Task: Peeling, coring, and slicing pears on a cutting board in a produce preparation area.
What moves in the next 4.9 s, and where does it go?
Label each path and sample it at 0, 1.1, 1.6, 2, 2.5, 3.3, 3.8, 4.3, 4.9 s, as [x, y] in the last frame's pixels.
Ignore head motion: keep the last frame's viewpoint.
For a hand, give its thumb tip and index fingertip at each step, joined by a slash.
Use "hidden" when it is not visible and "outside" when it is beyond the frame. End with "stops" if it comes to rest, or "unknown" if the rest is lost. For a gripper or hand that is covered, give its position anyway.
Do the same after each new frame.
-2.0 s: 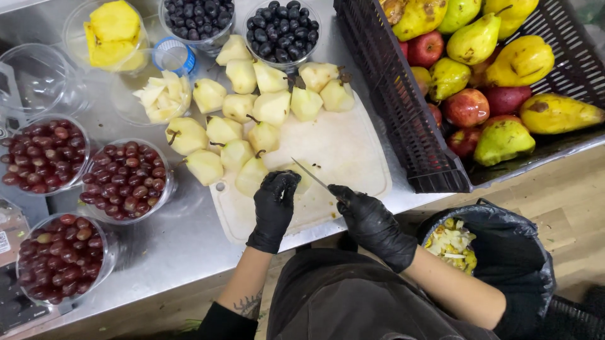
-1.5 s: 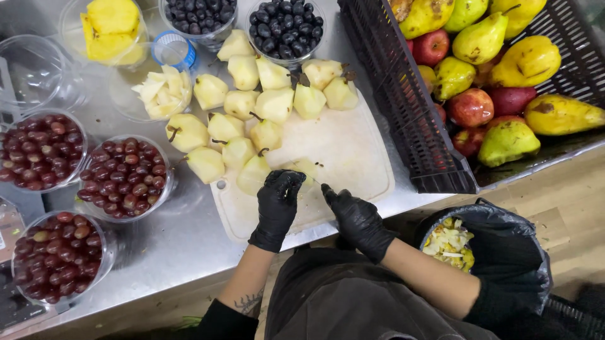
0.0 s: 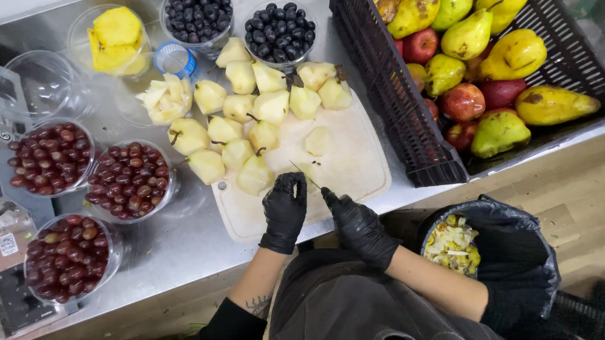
paring knife: [319, 187] [327, 208] [318, 201] [337, 206] [314, 209] [317, 218] [366, 218] [515, 188] [454, 199]
peeled pear, cut down to its core: [301, 183] [303, 202] [299, 200] [291, 212] [301, 214] [294, 209] [289, 211] [492, 275] hidden
bunch of thin pear slices: hidden hidden hidden [303, 192] [303, 192] [303, 192] [303, 192] [303, 192] [314, 183]
left hand: [301, 183]/[301, 176] [282, 185]/[280, 186] [279, 189]/[279, 190] [270, 222]/[265, 219] [320, 237]/[315, 236] [319, 223]/[309, 224] [286, 232]/[280, 231] [439, 276]/[450, 258] [305, 191]/[315, 177]
right hand: [340, 215]/[325, 188] [349, 228]/[333, 207] [337, 226]/[323, 200] [357, 222]/[349, 214] [334, 225]/[323, 210] [345, 242]/[326, 217] [387, 242]/[376, 222] [554, 223]/[535, 200] [477, 240]/[474, 211]

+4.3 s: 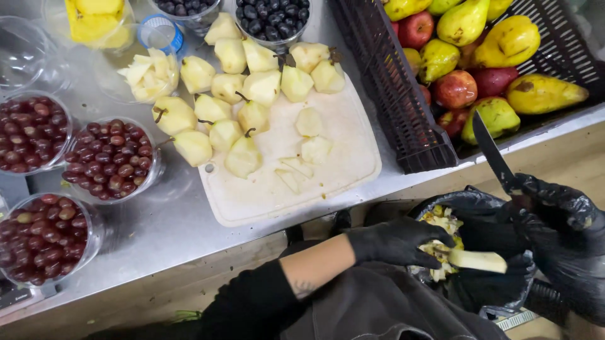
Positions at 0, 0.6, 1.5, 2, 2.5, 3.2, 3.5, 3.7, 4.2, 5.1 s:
paring knife: [505, 175] [445, 186] [413, 199] [409, 200] [414, 204] [380, 206] [340, 191] [326, 184] [341, 198] [311, 184]
round pear piece: [316, 149] [316, 149] [316, 149] [316, 149] [327, 145] [302, 178] [303, 177] [303, 177] [303, 175] [301, 169]
bunch of thin pear slices: [293, 173] [307, 165] [197, 121] [142, 62] hidden hidden hidden hidden hidden hidden
left hand: [424, 261]/[437, 243] [298, 174]/[308, 160] [214, 121]/[193, 106] [130, 28]/[104, 23] [331, 156]/[321, 131] [299, 199]/[304, 188] [307, 195]/[291, 174] [311, 191]/[290, 172] [308, 186]/[289, 170] [301, 183]/[280, 167]
right hand: [539, 209]/[523, 187] [464, 227]/[463, 199] [434, 230]/[426, 207] [432, 222]/[426, 208] [432, 235]/[430, 216] [402, 230]/[394, 214] [357, 213]/[348, 194] [341, 205]/[331, 184] [360, 227]/[347, 198] [334, 215]/[319, 188]

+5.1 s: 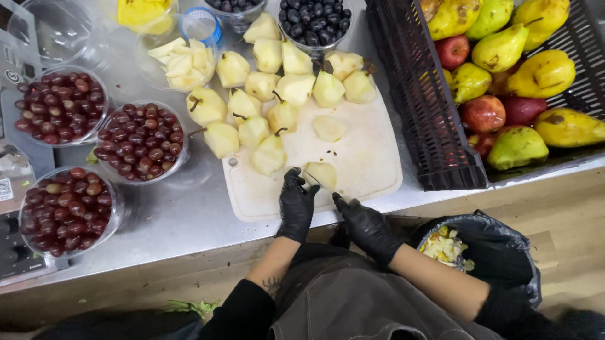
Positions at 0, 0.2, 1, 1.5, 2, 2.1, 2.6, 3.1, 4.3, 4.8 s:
paring knife: [329, 191] [352, 210] [343, 216] [330, 198] [378, 183] [378, 183] [381, 177] [387, 185] [364, 189] [348, 180]
round pear piece: [329, 127] [329, 127] [329, 127] [329, 127] [329, 127] [329, 127] [329, 127] [326, 119] [318, 188] [322, 182]
round pear piece: [320, 176] [319, 178] [323, 181] [307, 183] [161, 74] [142, 59] hidden hidden hidden hidden
left hand: [318, 189]/[299, 172] [314, 191]/[307, 164] [318, 202]/[320, 166] [321, 192]/[304, 160] [182, 69]/[169, 57] [163, 53]/[149, 50] [250, 52]/[233, 32] [328, 128]/[331, 118] [319, 187]/[309, 160] [326, 198]/[308, 164]
right hand: [350, 223]/[337, 196] [373, 231]/[362, 222] [356, 227]/[351, 220] [348, 216]/[342, 199] [386, 213]/[386, 190] [389, 212]/[387, 191] [392, 206]/[390, 183] [397, 212]/[395, 193] [381, 209]/[370, 189] [367, 196]/[353, 181]

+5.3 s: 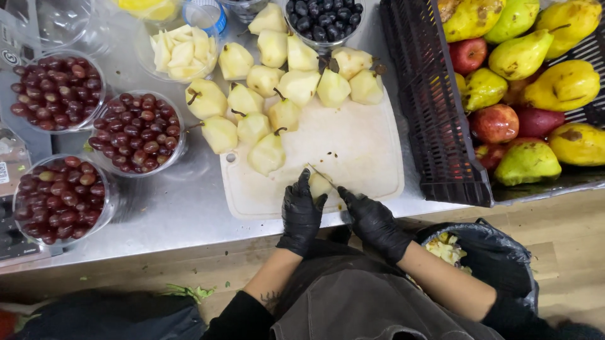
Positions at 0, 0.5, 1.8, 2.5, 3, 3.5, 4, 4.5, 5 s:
paring knife: [336, 188] [359, 170] [339, 191] [349, 202] [341, 203] [340, 220] [335, 206] [393, 171] [388, 178]
round pear piece: [319, 184] [315, 183] [318, 181] [318, 179] [318, 179] [322, 183] [313, 178] [205, 111] [184, 38]
left hand: [323, 197]/[305, 170] [323, 194]/[302, 172] [320, 193]/[295, 165] [314, 195]/[289, 168] [312, 195]/[289, 167] [308, 189]/[323, 173] [326, 191]/[307, 163] [218, 114]/[206, 88] [193, 49]/[181, 34]
right hand: [347, 212]/[340, 187] [373, 191]/[365, 171] [360, 216]/[346, 190] [373, 231]/[356, 203] [365, 228]/[348, 205] [356, 235]/[349, 230] [343, 218]/[340, 201] [401, 208]/[399, 184] [396, 212]/[397, 188]

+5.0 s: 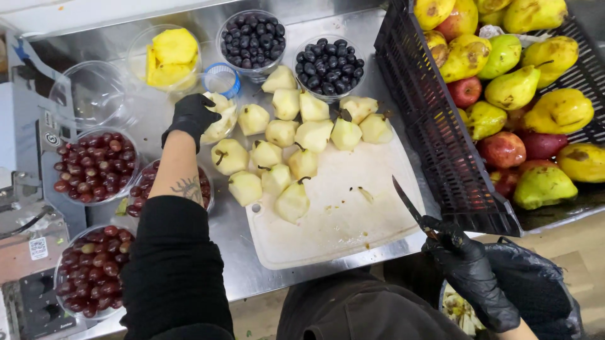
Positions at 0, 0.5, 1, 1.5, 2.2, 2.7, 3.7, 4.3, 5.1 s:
paring knife: [416, 215] [415, 217] [417, 224] [423, 225] [382, 228] [357, 221] [346, 219] [373, 224] [351, 227]
peeled pear with stem: [292, 202] [292, 202] [292, 202] [293, 202] [324, 209] [330, 213] [331, 219] [328, 215] [327, 221]
left hand: [219, 115]/[208, 104] [217, 117]/[205, 109] [216, 118]/[209, 109] [307, 182]/[301, 167] [321, 219]/[332, 211] [323, 219]/[322, 201] [325, 222]/[332, 204] [335, 220]/[331, 210] [340, 219]/[336, 216]
right hand: [430, 249]/[427, 224] [428, 250]/[425, 224] [429, 255]/[428, 230] [436, 256]/[433, 232] [399, 249]/[390, 227] [376, 243]/[363, 220] [368, 248]/[351, 219] [388, 243]/[378, 223] [375, 256]/[357, 227]

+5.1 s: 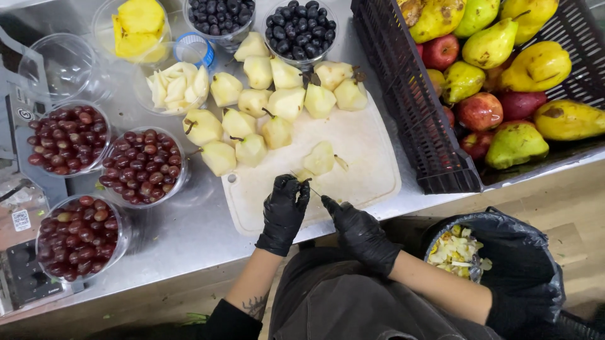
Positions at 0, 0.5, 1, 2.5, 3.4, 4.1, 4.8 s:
paring knife: [320, 196] [319, 192] [325, 190] [327, 209] [313, 206] [324, 207] [475, 180]
peeled pear with stem: [299, 191] [298, 191] [294, 196] [284, 200] [298, 198] [291, 200] [525, 305]
left hand: [305, 187]/[301, 184] [303, 185]/[298, 183] [271, 191]/[268, 188] [290, 224]/[287, 226] [321, 217]/[323, 218] [313, 229]/[311, 228] [480, 292]/[493, 274]
right hand: [343, 224]/[325, 196] [339, 220]/[324, 192] [338, 210]/[328, 191] [345, 224]/[333, 208] [328, 228]/[316, 204] [346, 229]/[333, 212] [518, 222]/[502, 201]

